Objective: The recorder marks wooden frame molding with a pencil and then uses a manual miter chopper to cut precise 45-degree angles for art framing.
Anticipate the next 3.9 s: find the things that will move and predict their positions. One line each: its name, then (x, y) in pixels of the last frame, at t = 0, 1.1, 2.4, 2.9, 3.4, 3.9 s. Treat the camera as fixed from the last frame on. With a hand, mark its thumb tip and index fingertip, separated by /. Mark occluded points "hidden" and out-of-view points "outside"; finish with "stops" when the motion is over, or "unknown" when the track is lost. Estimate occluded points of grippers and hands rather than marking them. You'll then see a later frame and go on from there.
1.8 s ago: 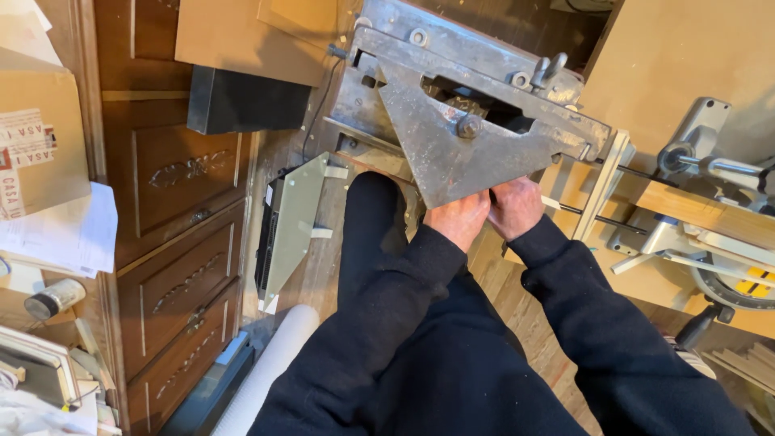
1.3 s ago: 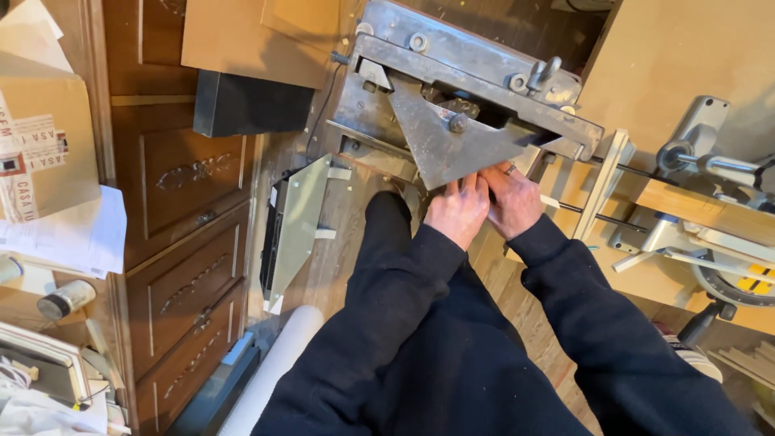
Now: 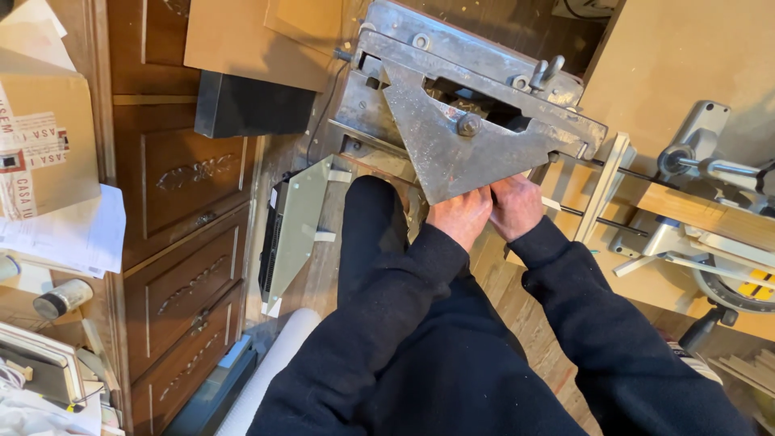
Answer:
left hand: (472, 192)/(470, 172) (474, 192)/(474, 173) (474, 191)/(473, 186) (473, 191)/(473, 182) (477, 193)/(477, 178) (479, 218)/(482, 194)
right hand: (480, 197)/(478, 175) (482, 200)/(484, 182) (482, 191)/(482, 172) (482, 190)/(480, 166) (484, 191)/(481, 164) (500, 192)/(496, 171)

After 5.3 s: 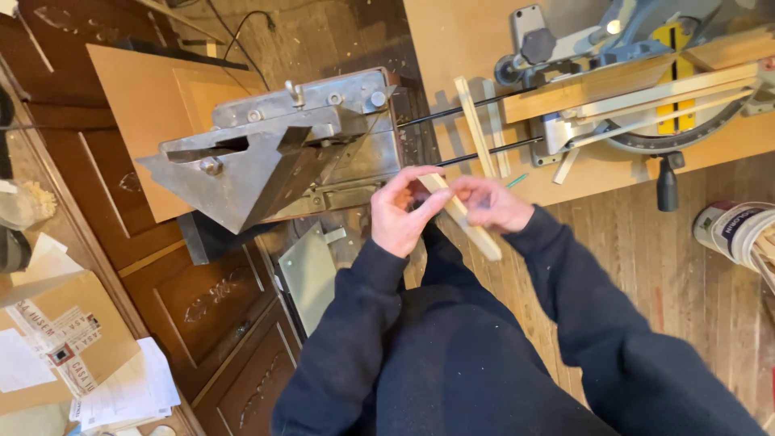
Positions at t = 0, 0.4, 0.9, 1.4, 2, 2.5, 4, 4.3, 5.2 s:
short mitered wooden molding: (460, 216) (481, 257) (475, 290) (440, 308) (439, 323) (444, 327) (343, 291) (294, 319) outside
short mitered wooden molding: (475, 128) (475, 128) (475, 128) (475, 128) (475, 128) (475, 128) (476, 130) (454, 266) (250, 414)
left hand: (447, 195)/(440, 170) (472, 240)/(464, 206) (485, 318)/(473, 281) (433, 316)/(440, 287) (401, 249)/(430, 269) (410, 278)/(438, 250) (351, 279)/(356, 228) (291, 304)/(299, 236) outside
right hand: (464, 222)/(448, 200) (488, 248)/(463, 255) (491, 272)/(463, 261) (461, 280)/(434, 277) (448, 311)/(445, 339) (453, 315)/(451, 342) (482, 154)/(496, 144) (492, 227)/(469, 200) (302, 363)/(289, 309)

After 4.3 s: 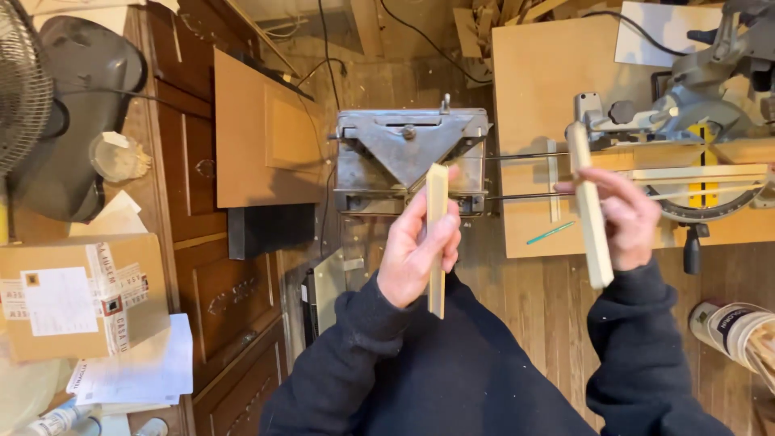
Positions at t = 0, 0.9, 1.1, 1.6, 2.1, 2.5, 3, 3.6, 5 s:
short mitered wooden molding: (437, 240) (375, 242) (326, 189) (413, 254) (448, 152) (468, 121) (458, 137) (452, 143) (538, 279)
short mitered wooden molding: (590, 206) (480, 244) (469, 243) (452, 243) (487, 150) (469, 170) (455, 177) (446, 182) (561, 291)
small wooden stick: hidden (534, 265) (525, 264) (506, 248) (509, 218) (494, 210) (484, 208) (475, 211) (564, 333)
left hand: (451, 217)/(452, 171) (389, 296)/(408, 269) (308, 271)/(330, 222) (393, 319)/(386, 341) (397, 277)/(414, 277) (446, 192)/(443, 137) (427, 194)/(433, 157) (422, 200)/(427, 160) (546, 297)/(558, 274)
right hand: (604, 194)/(585, 171) (481, 249)/(470, 207) (474, 248)/(463, 207) (464, 228)/(443, 192) (458, 198)/(438, 168) (440, 179)/(448, 138) (435, 184)/(443, 150) (425, 191)/(427, 161) (533, 318)/(535, 299)

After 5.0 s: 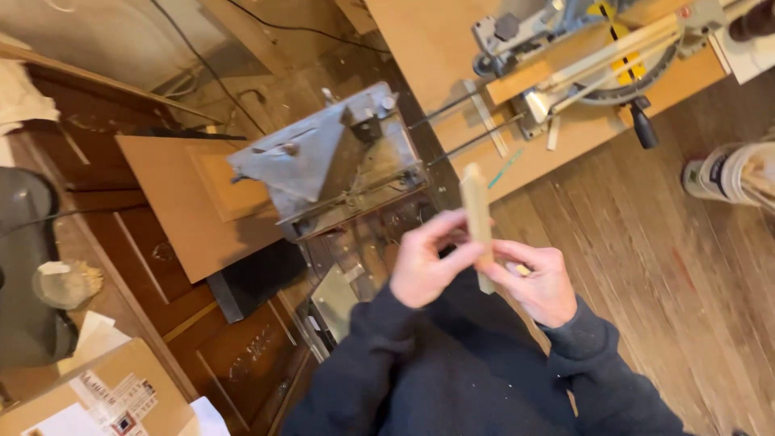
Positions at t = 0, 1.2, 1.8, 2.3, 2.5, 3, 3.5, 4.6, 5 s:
short mitered wooden molding: (476, 228) (476, 132) (470, 111) stops
short mitered wooden molding: (484, 233) (594, 178) (630, 167) (653, 178) (686, 169) (647, 117) (531, 156) (512, 200) (504, 214)
long wooden molding strip: (618, 70) (618, 70) (618, 70) (621, 61) (636, 64) (564, 136) (453, 172) (488, 221) (476, 226)
small wooden stick: (519, 269) (632, 202) (656, 197) (677, 207) (701, 200) (669, 160) hidden (545, 243) (545, 250)
left hand: (475, 244)/(480, 217) (490, 159)/(467, 153) (588, 80)/(590, 59) (594, 80)/(607, 64) (602, 97)/(608, 83) (576, 148)/(581, 131) (461, 183)/(457, 151) (495, 253)/(506, 237) (487, 252)/(501, 243)
right hand: (485, 267)/(482, 248) (602, 200)/(597, 191) (626, 187)/(631, 176) (650, 194)/(657, 184) (675, 187)/(683, 178) (635, 150)/(630, 140) (546, 180)/(521, 170) (495, 256)/(508, 239) (493, 261)/(504, 245)

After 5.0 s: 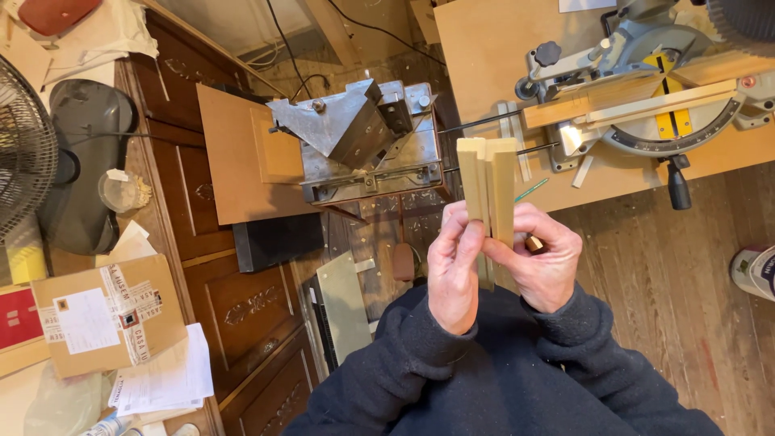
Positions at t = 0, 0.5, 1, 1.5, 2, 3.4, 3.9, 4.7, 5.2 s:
short mitered wooden molding: (503, 203) (488, 208) (503, 215) (503, 219) (502, 221) (499, 225) (497, 226) (479, 226) (490, 219)
long wooden molding strip: (473, 206) (463, 220) (473, 227) (472, 232) (469, 234) (466, 238) (463, 240) (447, 242) (462, 227)
small wooden stick: (533, 243) (533, 252) (542, 261) (543, 262) (542, 263) (544, 264) (542, 264) (584, 263) (619, 263)
left hand: (476, 228)/(491, 222) (464, 199)/(479, 180) (483, 209)/(482, 187) (477, 213)/(478, 205) (477, 216)/(475, 208) (469, 218)/(471, 211) (467, 219)/(469, 213) (433, 201)/(436, 191) (474, 241)/(470, 224)
right hand: (484, 244)/(496, 231) (484, 256)/(494, 240) (499, 259)/(505, 237) (499, 265)/(502, 246) (498, 265)/(502, 246) (500, 268)/(505, 246) (500, 268)/(507, 245) (519, 261)/(480, 245) (564, 232)/(568, 214)

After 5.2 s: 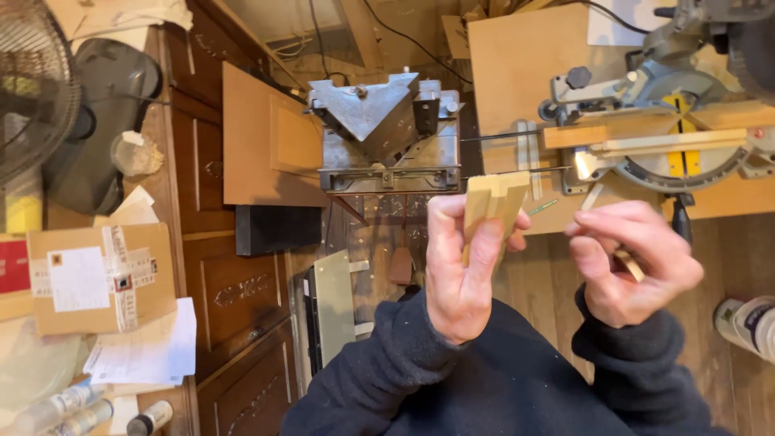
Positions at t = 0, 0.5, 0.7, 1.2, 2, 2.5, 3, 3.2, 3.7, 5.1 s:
short mitered wooden molding: (512, 206) (522, 207) (526, 217) (533, 226) (532, 225) (528, 225) (510, 209) (517, 202) (413, 151) (311, 217)
long wooden molding strip: (483, 212) (488, 218) (493, 223) (495, 234) (493, 233) (491, 233) (483, 218) (487, 214) (414, 189) (319, 245)
small wooden stick: (630, 265) (617, 248) (610, 239) (588, 233) (587, 234) (579, 232) (577, 251) hidden hidden (349, 122)
left hand: (495, 225)/(491, 210) (498, 240)/(484, 216) (499, 246)/(493, 226) (505, 256)/(497, 235) (505, 253)/(496, 238) (504, 252)/(493, 237) (494, 237)/(490, 220) (497, 233)/(492, 216) (354, 103)/(373, 94) (254, 206)/(261, 191)
right hand: (577, 231)/(584, 213) (515, 225)/(519, 201) (522, 230)/(561, 174) (504, 245)/(519, 218) (504, 246)/(518, 214) (503, 243)/(514, 216) (507, 227)/(510, 186) (514, 224)/(514, 191) (532, 234)/(517, 214) (363, 129)/(359, 123)

